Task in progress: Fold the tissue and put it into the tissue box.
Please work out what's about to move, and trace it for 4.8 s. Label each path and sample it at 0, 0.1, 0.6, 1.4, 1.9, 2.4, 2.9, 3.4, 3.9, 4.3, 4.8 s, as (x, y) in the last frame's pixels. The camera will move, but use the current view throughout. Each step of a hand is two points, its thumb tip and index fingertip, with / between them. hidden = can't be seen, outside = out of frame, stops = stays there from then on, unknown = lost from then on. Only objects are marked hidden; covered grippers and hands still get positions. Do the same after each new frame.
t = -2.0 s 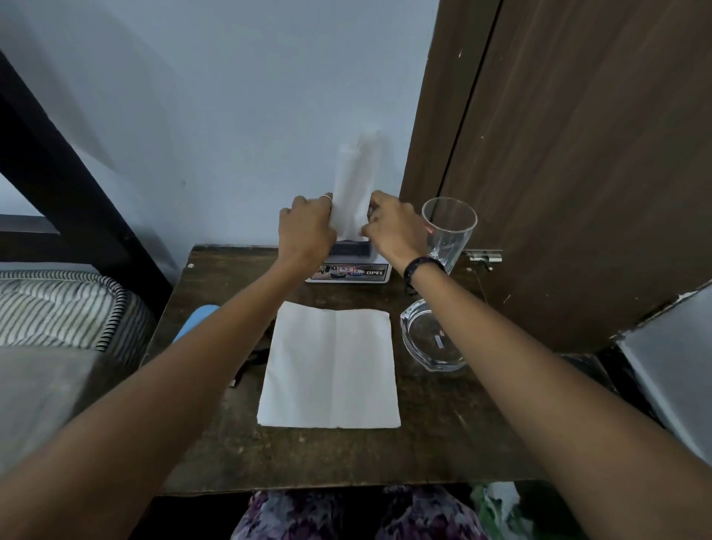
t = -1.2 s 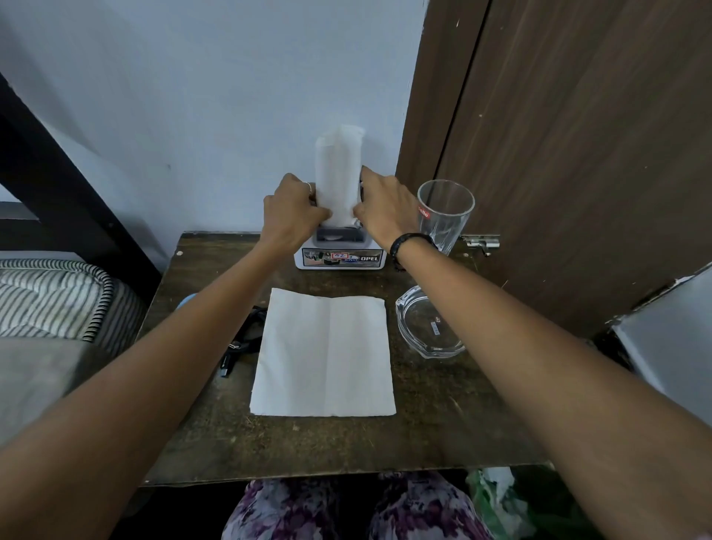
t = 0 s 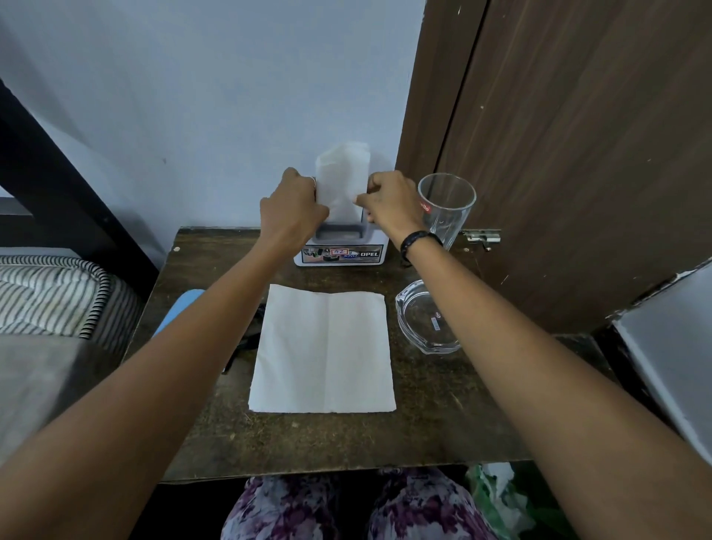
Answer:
white folded tissue: (342, 184) (343, 186) (330, 206) (330, 206) (330, 206) (330, 206) (330, 206) hidden hidden hidden hidden
white paper tissue: (325, 350) (325, 350) (328, 344) (361, 352) (360, 344) (357, 308) (364, 224) (343, 175) (338, 182) (342, 191) (341, 192)
left hand: (320, 209)/(313, 213) (319, 215)/(309, 195) (303, 376)/(266, 332) (329, 332)/(352, 339) (331, 358)/(337, 337) (331, 363)/(328, 349) (327, 272)/(332, 254) (320, 221)/(307, 187) (329, 208)/(315, 204) (338, 225)/(321, 212) (315, 215)/(311, 205)
right hand: (359, 203)/(369, 209) (361, 202)/(365, 195) (352, 365)/(355, 342) (402, 329)/(389, 331) (368, 364)/(391, 322) (372, 354)/(369, 335) (372, 273)/(367, 253) (356, 216)/(360, 204) (352, 207)/(354, 194) (363, 209)/(363, 210) (360, 208)/(367, 206)

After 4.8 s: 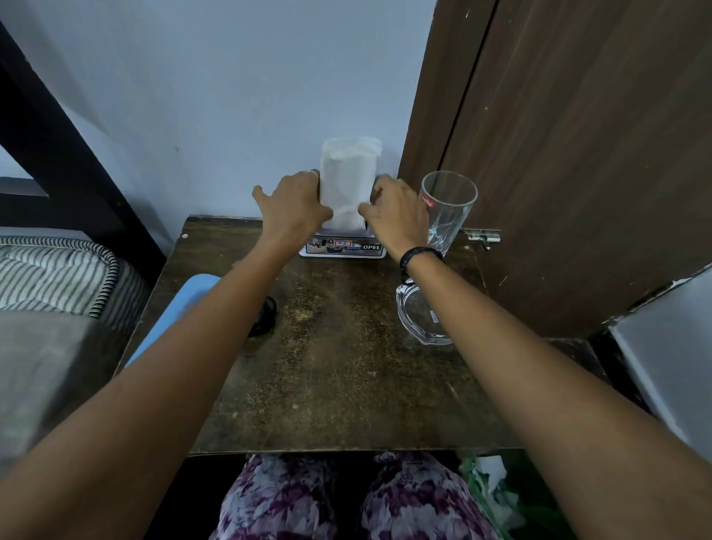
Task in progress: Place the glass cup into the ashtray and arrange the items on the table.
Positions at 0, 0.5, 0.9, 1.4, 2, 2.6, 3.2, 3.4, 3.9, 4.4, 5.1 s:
clear drinking glass: (446, 208) (446, 208) (445, 215) (473, 229) (459, 278) (455, 283) (450, 241) (449, 225) (446, 210) stops
clear glass ashtray: (428, 312) (428, 312) (428, 312) (428, 312) (428, 312) (440, 311) (438, 269) (437, 253) (434, 238) stops
left hand: (322, 207)/(318, 197) (401, 265)/(399, 240) (448, 227)/(435, 189) (466, 236)/(444, 193) (452, 294)/(433, 245) (451, 336)/(414, 298) (432, 286)/(414, 260) (430, 267)/(414, 247) (422, 251)/(414, 235) (422, 266)/(413, 247) (334, 256)/(281, 228)
right hand: (366, 202)/(373, 200) (397, 238)/(403, 221) (425, 239)/(453, 211) (444, 243)/(471, 214) (430, 301)/(462, 258) (446, 333)/(466, 287) (448, 279)/(463, 249) (444, 263)/(459, 237) (441, 250)/(457, 226) (438, 256)/(460, 229) (363, 259)/(389, 237)

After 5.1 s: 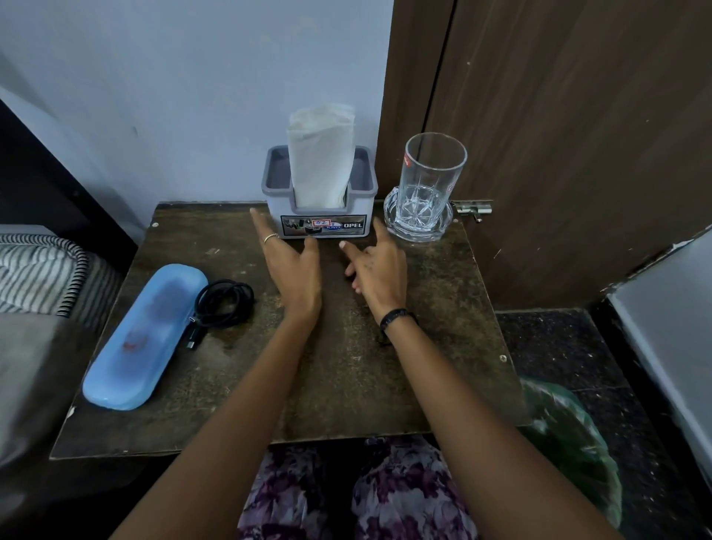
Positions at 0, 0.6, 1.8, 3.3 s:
coiled black cable: (222, 306) (222, 306) (243, 215) (237, 212)
blue plastic case: (146, 335) (146, 335) (146, 335) (169, 230)
left hand: (313, 238)/(254, 210) (314, 248)/(273, 208) (251, 253)/(247, 216) (159, 251)/(149, 249)
right hand: (345, 239)/(373, 214) (356, 244)/(380, 217) (263, 249)/(258, 216) (160, 246)/(172, 224)

